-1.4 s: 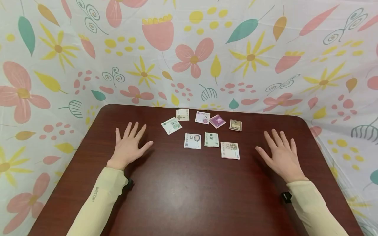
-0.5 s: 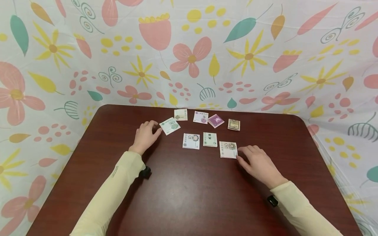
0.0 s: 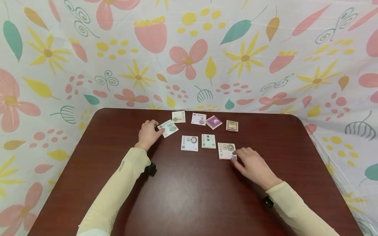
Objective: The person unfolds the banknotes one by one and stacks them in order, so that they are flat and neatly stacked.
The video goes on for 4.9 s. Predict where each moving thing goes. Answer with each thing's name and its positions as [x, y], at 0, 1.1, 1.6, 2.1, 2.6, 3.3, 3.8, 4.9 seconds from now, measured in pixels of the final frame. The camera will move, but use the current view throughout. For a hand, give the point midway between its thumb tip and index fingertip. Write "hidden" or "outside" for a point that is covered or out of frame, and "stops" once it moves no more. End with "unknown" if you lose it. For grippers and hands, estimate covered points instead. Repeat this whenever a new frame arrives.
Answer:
green 50-yuan banknote: [168, 128] [165, 130] [165, 130] [174, 138] [185, 152] [195, 170] [202, 182] [203, 170]
left hand: [167, 127] [162, 129] [161, 130] [170, 138] [180, 150] [192, 162] [200, 171] [190, 164]
right hand: [239, 157] [232, 160] [225, 160] [223, 159] [224, 159] [224, 159] [218, 161] [228, 163]

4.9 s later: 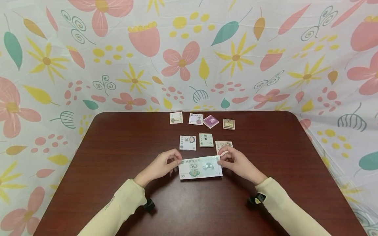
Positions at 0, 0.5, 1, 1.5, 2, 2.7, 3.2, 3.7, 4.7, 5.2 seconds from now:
green 50-yuan banknote: [200, 167] [193, 165] [189, 167] [190, 165] [190, 165] [189, 170] stops
brown 20-yuan banknote: [224, 146] [224, 146] [224, 146] [224, 146] [224, 146] [224, 146] [224, 149] [225, 150] [229, 155] [230, 153]
right hand: [225, 160] [221, 161] [218, 166] [217, 165] [218, 165] [229, 149] [232, 143] [233, 146] [242, 150] [245, 150]

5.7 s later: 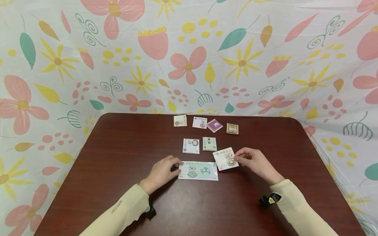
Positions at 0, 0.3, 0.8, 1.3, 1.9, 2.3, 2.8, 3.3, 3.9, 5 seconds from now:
brown 20-yuan banknote: [226, 159] [218, 160] [207, 161] [203, 162] [200, 161] [198, 161] [197, 163] [199, 170] [199, 172] [199, 165]
left hand: [187, 168] [189, 166] [196, 157] [198, 156] [197, 156] [195, 156] [194, 157] [197, 161] [197, 162] [187, 159]
right hand: [241, 158] [234, 161] [223, 162] [218, 163] [215, 163] [214, 163] [218, 161] [216, 158] [215, 160] [224, 160]

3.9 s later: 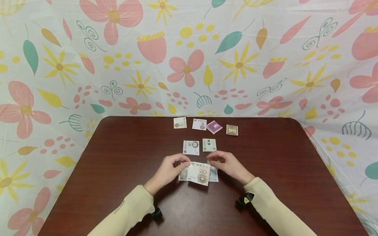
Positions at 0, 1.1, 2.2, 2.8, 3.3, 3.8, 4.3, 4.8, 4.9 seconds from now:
left hand: [196, 163] [187, 160] [187, 167] [188, 168] [188, 169] [189, 169] [189, 169] [187, 162] [187, 159]
right hand: [214, 161] [223, 161] [220, 171] stops

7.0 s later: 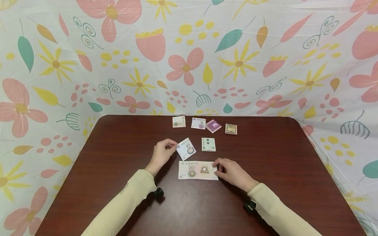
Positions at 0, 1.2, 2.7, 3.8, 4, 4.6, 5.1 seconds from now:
blue 10-yuan banknote: [186, 149] [193, 166] [199, 171] [201, 161] [201, 162] [198, 165] [198, 171]
left hand: [183, 146] [191, 157] [193, 159] [187, 156] [189, 160] [187, 164] [187, 170]
right hand: [221, 170] [222, 168] [221, 166] [223, 161] [223, 162] [220, 165] [219, 171]

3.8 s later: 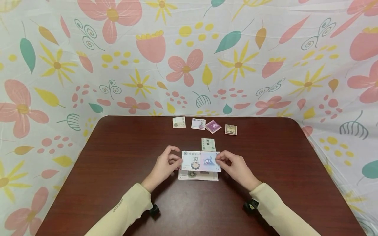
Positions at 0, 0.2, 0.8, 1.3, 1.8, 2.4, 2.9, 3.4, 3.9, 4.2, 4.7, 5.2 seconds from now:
blue 10-yuan banknote: [201, 161] [201, 162] [198, 165] [198, 171] stops
left hand: [187, 156] [189, 160] [187, 165] [187, 171] [186, 169] [186, 169] [187, 169] [186, 170] [187, 170] [187, 170] [190, 151] [196, 128]
right hand: [223, 161] [223, 162] [220, 165] [219, 171] stops

